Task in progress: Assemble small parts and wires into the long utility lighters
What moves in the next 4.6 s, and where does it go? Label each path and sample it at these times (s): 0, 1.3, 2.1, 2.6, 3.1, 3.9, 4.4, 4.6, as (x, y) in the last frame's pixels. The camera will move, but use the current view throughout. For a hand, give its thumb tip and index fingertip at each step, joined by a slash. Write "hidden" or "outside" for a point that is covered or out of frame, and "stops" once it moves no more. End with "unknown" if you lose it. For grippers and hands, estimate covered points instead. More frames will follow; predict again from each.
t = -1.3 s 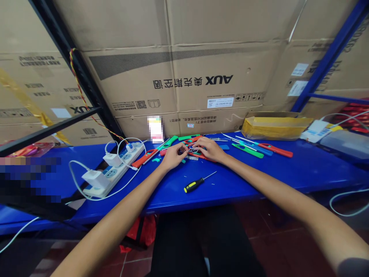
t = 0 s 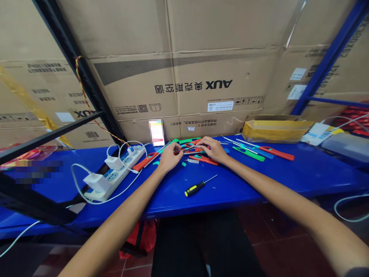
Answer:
left hand: (181, 151)/(181, 150) (187, 151)/(189, 152) (189, 153)/(190, 151) (189, 155)/(191, 155) (188, 155)/(190, 155) (188, 152)/(189, 152) (188, 154)/(189, 154) (188, 157)/(189, 156)
right hand: (198, 146)/(196, 147) (196, 150)/(192, 149) (195, 154)/(188, 149) (194, 154)/(193, 155) (198, 151)/(198, 152) (201, 148)/(196, 138) (194, 154)/(193, 153) (195, 154)/(194, 154)

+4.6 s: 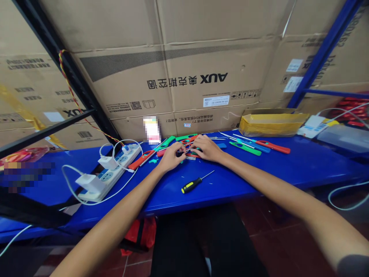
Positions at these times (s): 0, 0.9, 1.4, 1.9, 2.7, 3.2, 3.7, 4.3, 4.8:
left hand: (184, 154)/(185, 153) (188, 154)/(185, 156) (189, 154)/(187, 155) (190, 154)/(192, 155) (170, 138)/(170, 145) (170, 143)/(171, 142) (169, 142)/(172, 139) (182, 147)/(185, 145) (182, 146)/(184, 145)
right hand: (191, 150)/(190, 151) (191, 151)/(190, 153) (193, 149)/(193, 150) (194, 148)/(194, 150) (193, 148)/(192, 149) (195, 143)/(193, 146) (196, 142)/(194, 144) (194, 144)/(193, 147) (192, 148)/(190, 143)

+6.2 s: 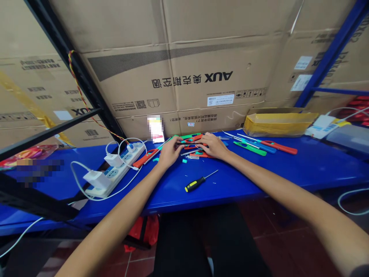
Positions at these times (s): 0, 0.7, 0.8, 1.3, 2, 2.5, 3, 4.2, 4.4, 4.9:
left hand: (184, 146)/(183, 142) (183, 145)/(182, 144) (184, 145)/(182, 144) (186, 146)/(183, 146) (183, 145)/(183, 146) (184, 145)/(182, 147) (183, 145)/(182, 147) (177, 143)/(180, 142) stops

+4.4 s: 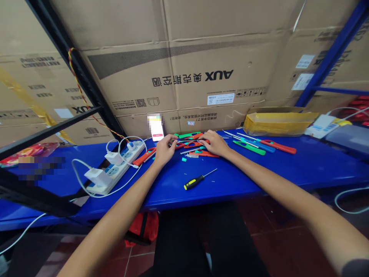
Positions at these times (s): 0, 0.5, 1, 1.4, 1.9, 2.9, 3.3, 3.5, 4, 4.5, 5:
left hand: (177, 141)/(178, 139) (175, 140)/(177, 140) (184, 142)/(184, 145) (186, 147)/(187, 148) (184, 147)/(186, 147) (184, 147)/(185, 146) (186, 150)/(187, 148) (185, 148)/(186, 147) (191, 149)/(193, 144) (186, 148)/(188, 148) (182, 148)/(183, 148)

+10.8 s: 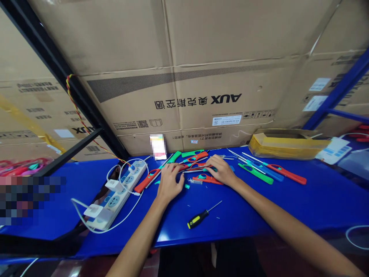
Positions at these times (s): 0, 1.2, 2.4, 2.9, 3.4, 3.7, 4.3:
left hand: (182, 173)/(185, 169) (190, 177)/(193, 177) (190, 176)/(189, 176) (190, 177)/(196, 174) (189, 178)/(198, 174) (189, 176)/(195, 173) (187, 176)/(193, 173)
right hand: (206, 167)/(206, 169) (199, 176)/(197, 175) (202, 172)/(201, 173) (202, 173)/(200, 173) (201, 174)/(199, 174) (202, 173)/(200, 173) (201, 173)/(201, 171)

